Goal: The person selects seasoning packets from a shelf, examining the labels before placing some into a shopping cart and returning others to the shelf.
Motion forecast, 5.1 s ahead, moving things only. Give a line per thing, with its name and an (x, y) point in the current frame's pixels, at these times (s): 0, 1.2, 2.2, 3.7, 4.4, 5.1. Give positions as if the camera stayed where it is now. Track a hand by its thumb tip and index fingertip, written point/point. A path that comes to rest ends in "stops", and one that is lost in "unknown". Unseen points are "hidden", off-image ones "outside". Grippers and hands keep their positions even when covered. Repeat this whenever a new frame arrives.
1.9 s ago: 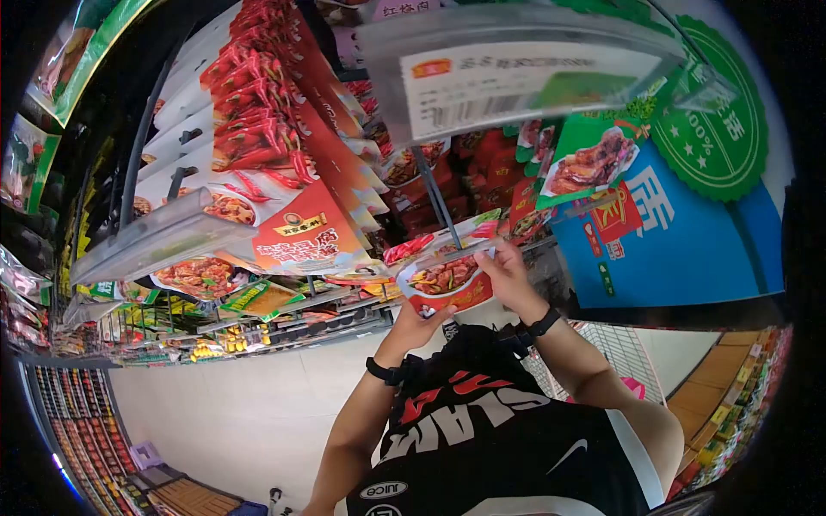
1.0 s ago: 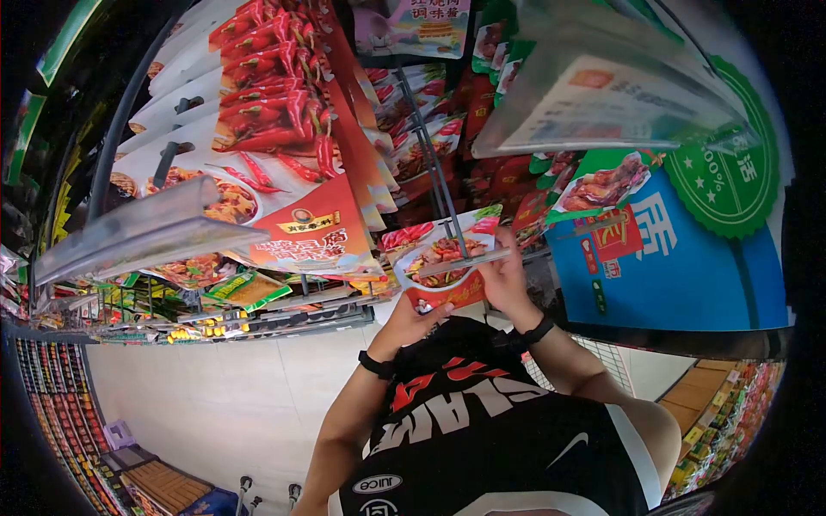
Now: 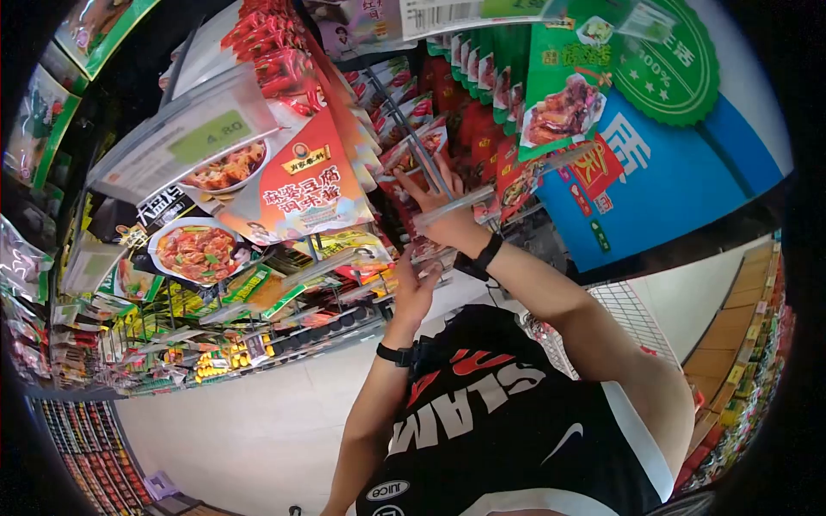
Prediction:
red and white seasoning packet: hidden (561, 329) (568, 305) (569, 306) (596, 334) (454, 415)
left hand: (438, 267)/(417, 245) outside (548, 394)/(539, 400) (557, 392)/(548, 393) (491, 421)/(484, 418) (401, 393)/(407, 389)
right hand: (415, 210)/(402, 171) (514, 365)/(515, 362) (555, 307)/(562, 295) (566, 323)/(569, 326) (616, 349)/(619, 348) (489, 445)/(472, 444)

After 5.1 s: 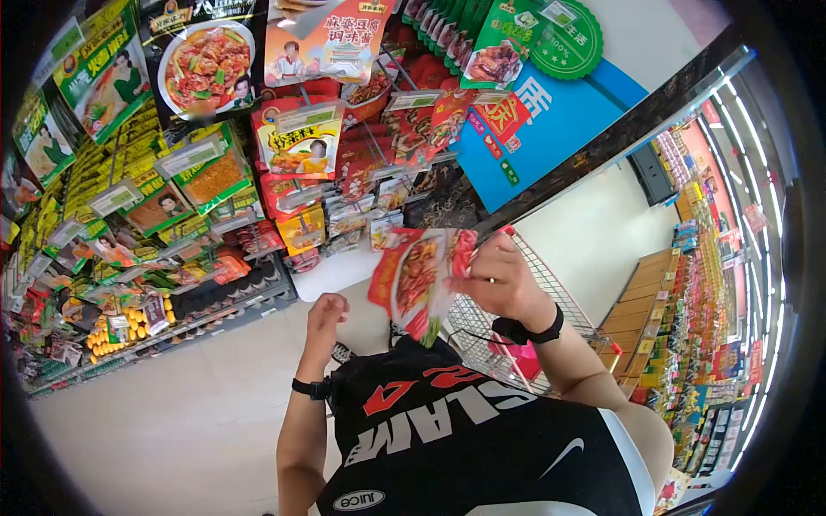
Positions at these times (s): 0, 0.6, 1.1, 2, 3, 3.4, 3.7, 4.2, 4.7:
red and white seasoning packet: (419, 277) (395, 276) (384, 238) (393, 156) (392, 147) (391, 143) (388, 139) (376, 115) (366, 105)
left hand: (339, 304)/(344, 301) (353, 309)/(349, 285) (370, 285)/(357, 265) (388, 186)/(383, 185) (394, 170)/(389, 163) (392, 172)/(387, 166) (388, 171)/(380, 164) (381, 155)/(368, 149) (361, 208)/(355, 195)
right hand: (467, 291)/(453, 283) (437, 245)/(411, 237) (406, 252)/(393, 241) (402, 166)/(397, 160) (402, 159)/(399, 157) (401, 156)/(400, 157) (398, 148)/(395, 147) (386, 118)/(386, 116) (374, 106)/(375, 106)

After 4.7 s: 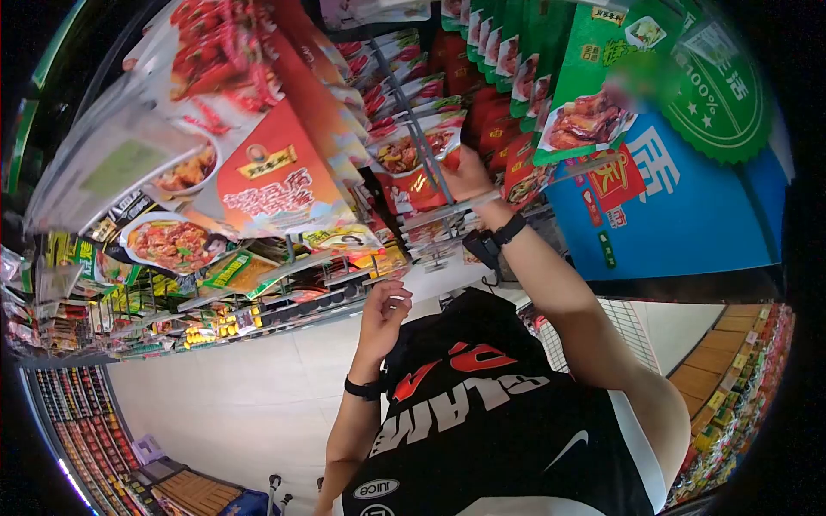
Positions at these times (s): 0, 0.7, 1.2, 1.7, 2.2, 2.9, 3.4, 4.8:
pink braised pork sauce packet: hidden hidden hidden hidden (597, 312) (588, 299) hidden (431, 340)
left hand: (407, 303)/(402, 285) outside outside outside (737, 338)/(779, 326) (745, 317)/(779, 300) (732, 347)/(771, 302) (433, 389)/(435, 366)
right hand: (426, 162)/(433, 152) (452, 237)/(475, 207) (521, 356)/(531, 341) (545, 352)/(548, 345) (573, 319)/(582, 309) (569, 296)/(571, 299) (604, 328)/(597, 333) (446, 393)/(447, 373)

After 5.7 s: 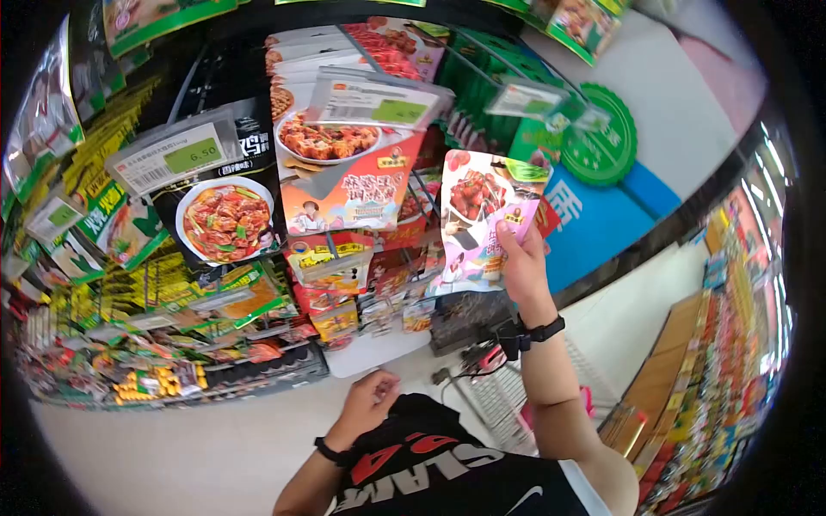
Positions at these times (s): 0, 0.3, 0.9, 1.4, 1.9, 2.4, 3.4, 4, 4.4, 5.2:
pink braised pork sauce packet: (488, 222) (477, 174) (503, 151) (498, 157) (469, 123) (439, 91) (426, 83) stops
left hand: (398, 390)/(396, 382) (380, 364)/(377, 356) (367, 335)/(366, 327) (336, 342)/(335, 335) (338, 347)/(339, 339) (336, 360)/(336, 350) (358, 398)/(360, 388) (456, 385)/(445, 388) (511, 380)/(505, 379) (499, 390)/(493, 390)
right hand: (503, 221)/(500, 208) (496, 168)/(493, 157) (511, 163)/(513, 149) (511, 160)/(510, 144) (473, 121)/(475, 114) (442, 90)/(450, 87) (437, 129)/(453, 115) (514, 357)/(515, 353) (515, 378)/(512, 374) (513, 342)/(515, 338)

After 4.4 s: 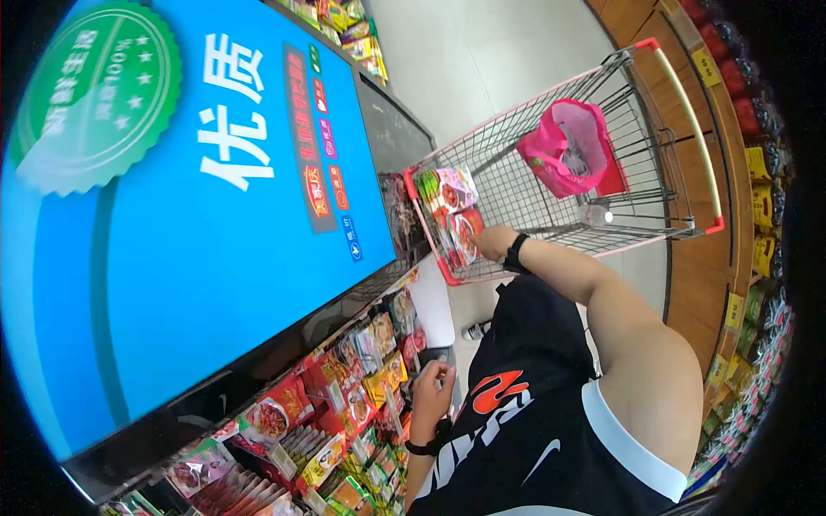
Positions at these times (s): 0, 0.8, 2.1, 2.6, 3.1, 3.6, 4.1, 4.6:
pink braised pork sauce packet: (452, 190) (452, 186) (379, 374) (326, 458) (263, 459) (229, 474) (220, 478) (187, 462)
left hand: (453, 369)/(449, 371) (460, 379)/(459, 378) (408, 392)/(401, 384) (359, 478)/(355, 475) (373, 490)/(360, 488) (377, 488)/(371, 484) (373, 486)/(368, 482) (380, 485)/(374, 481)
right hand: (486, 251)/(481, 245) (442, 214)/(438, 204) (395, 460)/(354, 451) (352, 470)/(329, 449) (288, 476)/(269, 459) (247, 483)/(229, 466) (237, 483)/(215, 464) (205, 464)/(193, 446)

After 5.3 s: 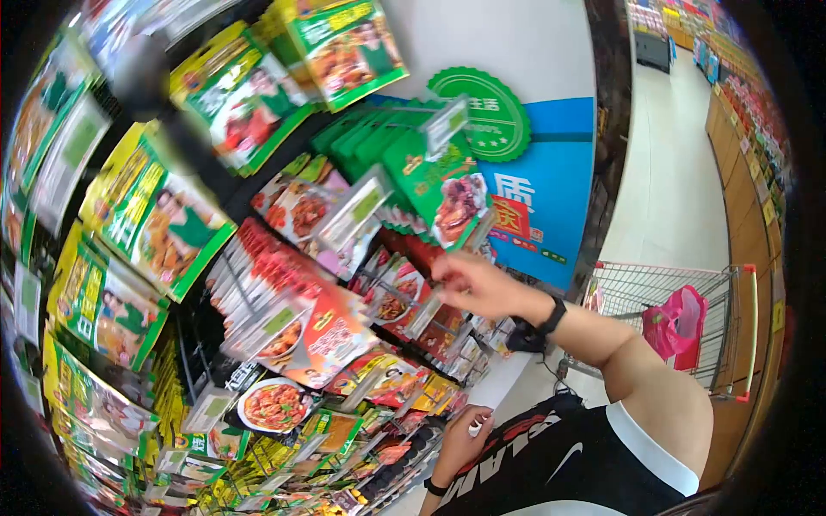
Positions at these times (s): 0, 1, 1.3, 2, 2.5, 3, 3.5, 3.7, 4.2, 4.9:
pink braised pork sauce packet: (595, 303) (595, 303) (595, 303) (597, 301) (610, 293) (573, 331) (488, 384) (480, 396) (449, 421) (462, 294)
left hand: (492, 419)/(488, 412) (620, 379)/(630, 358) (594, 411)/(596, 394) (580, 425)/(586, 406) (630, 371)/(622, 370) (579, 372)/(558, 340) (510, 410)/(512, 417) (504, 428)/(504, 426) (473, 447)/(464, 437) (456, 458)/(458, 459)
right hand: (441, 295)/(438, 279) (612, 329)/(609, 325) (598, 310)/(595, 299) (598, 302)/(598, 306) (623, 298)/(617, 297) (612, 331)/(594, 323) (537, 385)/(528, 367) (510, 405)/(502, 373) (465, 438)/(456, 414) (451, 323)/(449, 301)

